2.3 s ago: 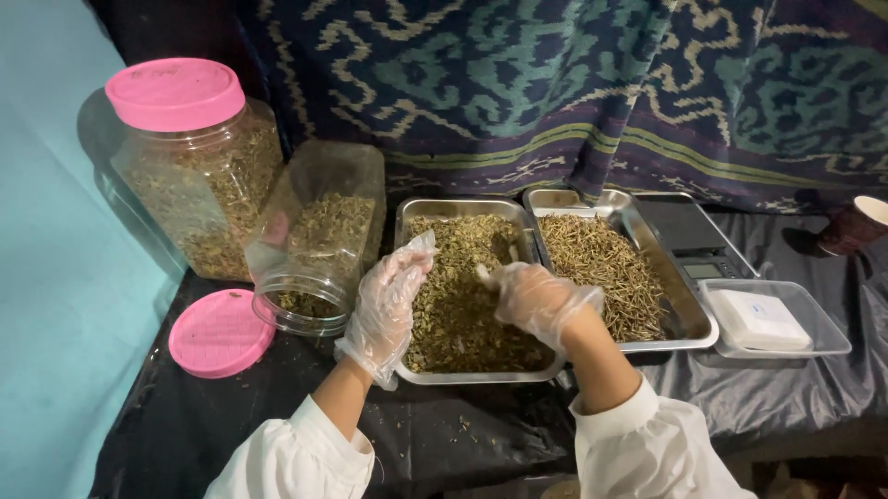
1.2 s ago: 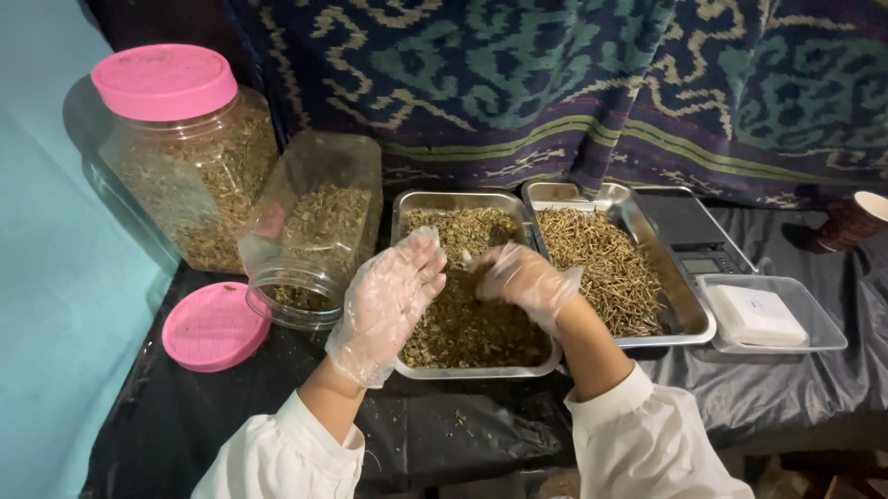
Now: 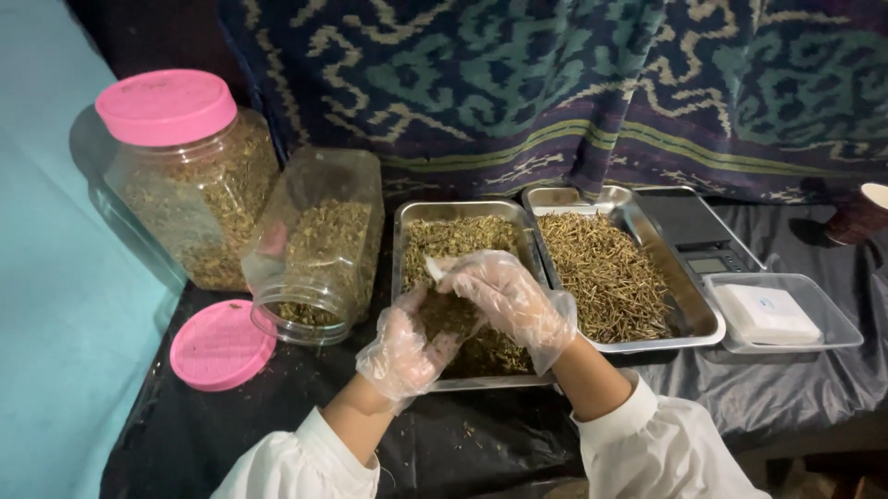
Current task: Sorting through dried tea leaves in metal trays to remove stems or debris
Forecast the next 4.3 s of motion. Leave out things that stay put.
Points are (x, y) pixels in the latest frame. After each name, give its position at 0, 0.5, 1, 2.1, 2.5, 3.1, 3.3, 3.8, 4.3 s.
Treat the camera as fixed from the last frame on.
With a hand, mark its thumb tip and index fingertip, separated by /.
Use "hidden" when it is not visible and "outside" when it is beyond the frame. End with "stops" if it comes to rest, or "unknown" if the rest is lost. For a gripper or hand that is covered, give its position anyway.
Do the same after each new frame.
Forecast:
handful of dried tea leaves: (444, 315) (433, 297) (432, 299) (431, 306) (432, 305) (433, 300) (432, 300) (435, 304) (435, 310)
left hand: (426, 281)/(449, 282) (409, 279)/(435, 269) (409, 273)/(424, 280) (409, 277)/(422, 292) (411, 275)/(423, 292) (409, 276)/(418, 295) (409, 277)/(416, 295) (422, 292)/(415, 292) (436, 313)/(415, 290)
right hand: (447, 273)/(437, 284) (478, 269)/(477, 256) (465, 290)/(454, 282) (455, 302)/(447, 301) (447, 287)/(451, 284) (467, 282)/(462, 276) (457, 288)/(457, 278) (455, 279)/(451, 274) (441, 306)/(444, 294)

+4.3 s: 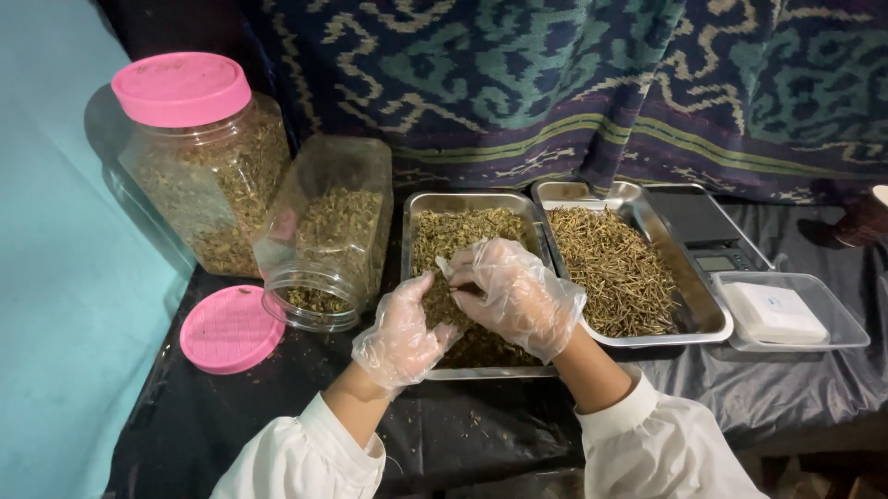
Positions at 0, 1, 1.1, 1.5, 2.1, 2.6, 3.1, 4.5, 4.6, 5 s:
handful of dried tea leaves: (441, 302) (426, 286) (426, 288) (426, 286) (423, 285) (423, 285) (429, 287) (453, 298) stops
small bunch of tea stems: (472, 288) (506, 257) (509, 262) hidden hidden hidden hidden hidden hidden hidden
left hand: (442, 304)/(421, 281) (410, 261)/(435, 254) (409, 257)/(433, 249) (411, 265)/(434, 251) (404, 255)/(422, 248) (405, 256)/(425, 249) (406, 254)/(434, 245) (435, 264)/(458, 274) (442, 281)/(455, 276) (427, 265)/(451, 272)
right hand: (449, 298)/(452, 285) (485, 259)/(479, 257) (493, 256)/(496, 250) (501, 256)/(500, 253) (546, 235)/(545, 242) (514, 284)/(501, 280) (478, 316)/(486, 308) (455, 251)/(446, 262) (462, 255)/(448, 264) (485, 282)/(470, 254)

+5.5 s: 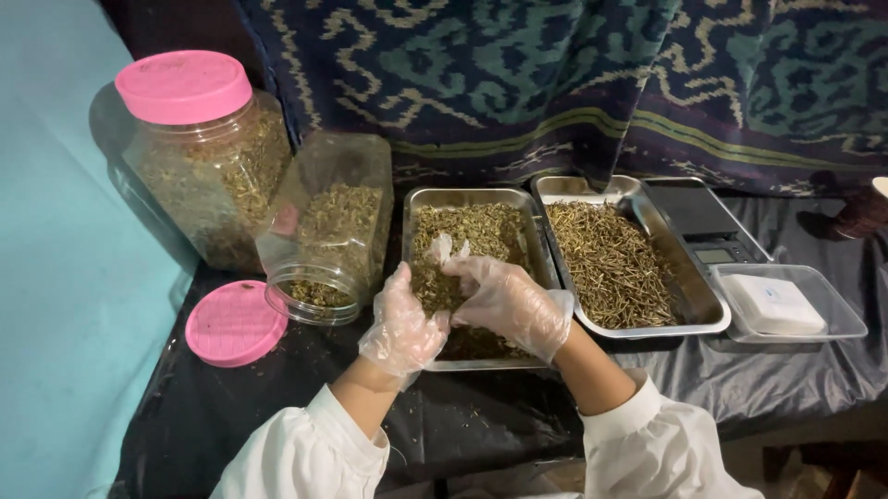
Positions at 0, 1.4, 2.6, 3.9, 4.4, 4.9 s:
handful of dried tea leaves: (436, 287) (316, 352) hidden hidden hidden hidden
left hand: (415, 246)/(431, 262) (305, 320)/(321, 307) (323, 256)/(320, 226) (275, 351)/(277, 334) (466, 270)/(475, 264) (461, 253)/(460, 241)
right hand: (449, 318)/(441, 267) (493, 314)/(491, 295) (489, 321)/(491, 310) stops

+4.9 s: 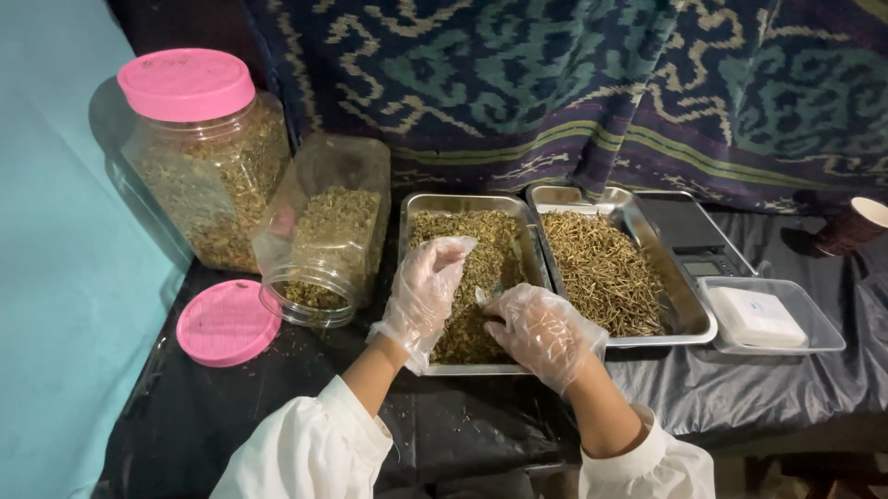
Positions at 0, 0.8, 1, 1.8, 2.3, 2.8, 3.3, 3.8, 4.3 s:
left hand: (464, 257)/(463, 245) (479, 304)/(475, 283) (478, 296)/(478, 280) (477, 281)/(481, 259) (429, 235)/(434, 217) (417, 235)/(428, 221) stops
right hand: (486, 327)/(488, 312) (484, 347)/(488, 307) (478, 338)/(480, 308) (485, 314)/(474, 299) (474, 283)/(478, 265) (477, 311)/(473, 283) stops

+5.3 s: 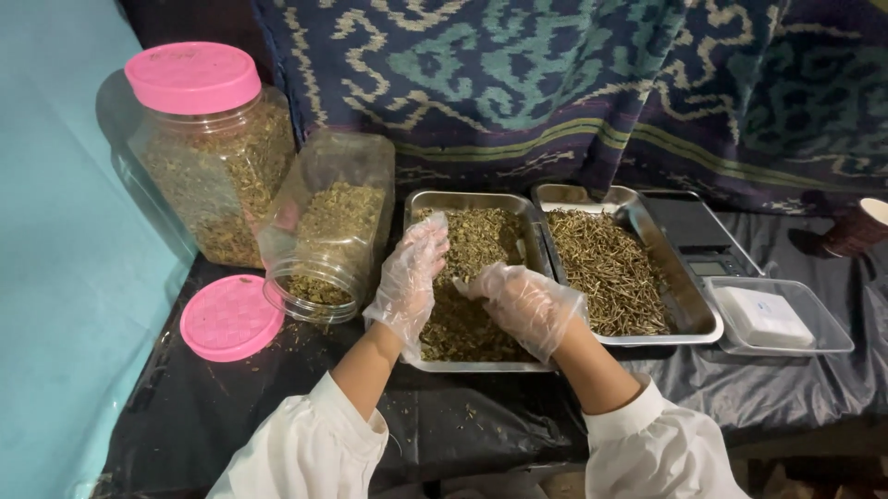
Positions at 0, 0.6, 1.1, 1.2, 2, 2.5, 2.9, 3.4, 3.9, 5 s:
right hand: (470, 305)/(472, 291) (481, 282)/(467, 269) (471, 290)/(481, 284) (467, 289)/(482, 284) (465, 306)/(468, 300) (465, 304)/(465, 298) (465, 305)/(464, 296) (463, 305)/(464, 301) (470, 328)/(459, 304) (473, 313)/(470, 303)

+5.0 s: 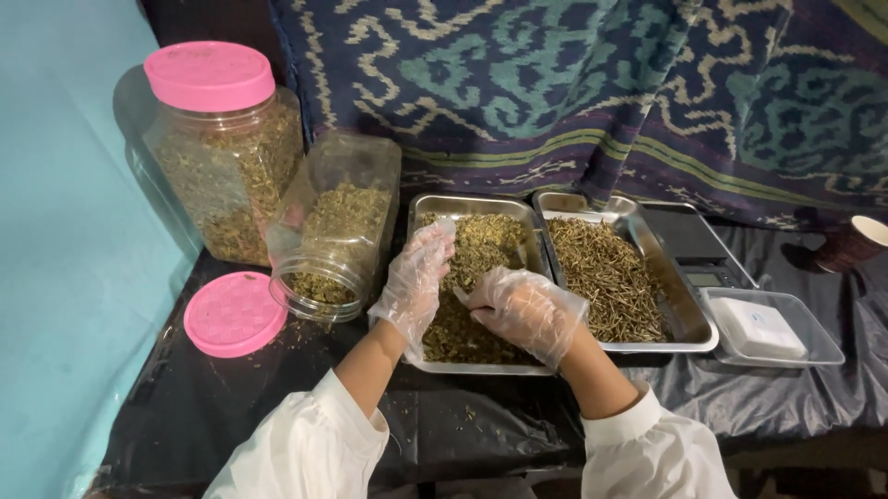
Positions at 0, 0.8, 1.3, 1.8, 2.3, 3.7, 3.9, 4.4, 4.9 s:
left hand: (444, 238)/(445, 224) (472, 274)/(479, 237) (468, 328)/(473, 283) (468, 302)/(470, 275) (462, 267)/(469, 252) (458, 262)/(461, 246) (456, 251)/(459, 236) (443, 238)/(451, 232) (444, 239)/(451, 234)
right hand: (475, 316)/(472, 307) (472, 334)/(467, 320) (499, 343)/(487, 318) (485, 299)/(489, 276) (493, 309)/(488, 292) (470, 330)/(476, 308) (479, 331)/(472, 304) (478, 291)/(478, 285) (471, 300)/(480, 291)

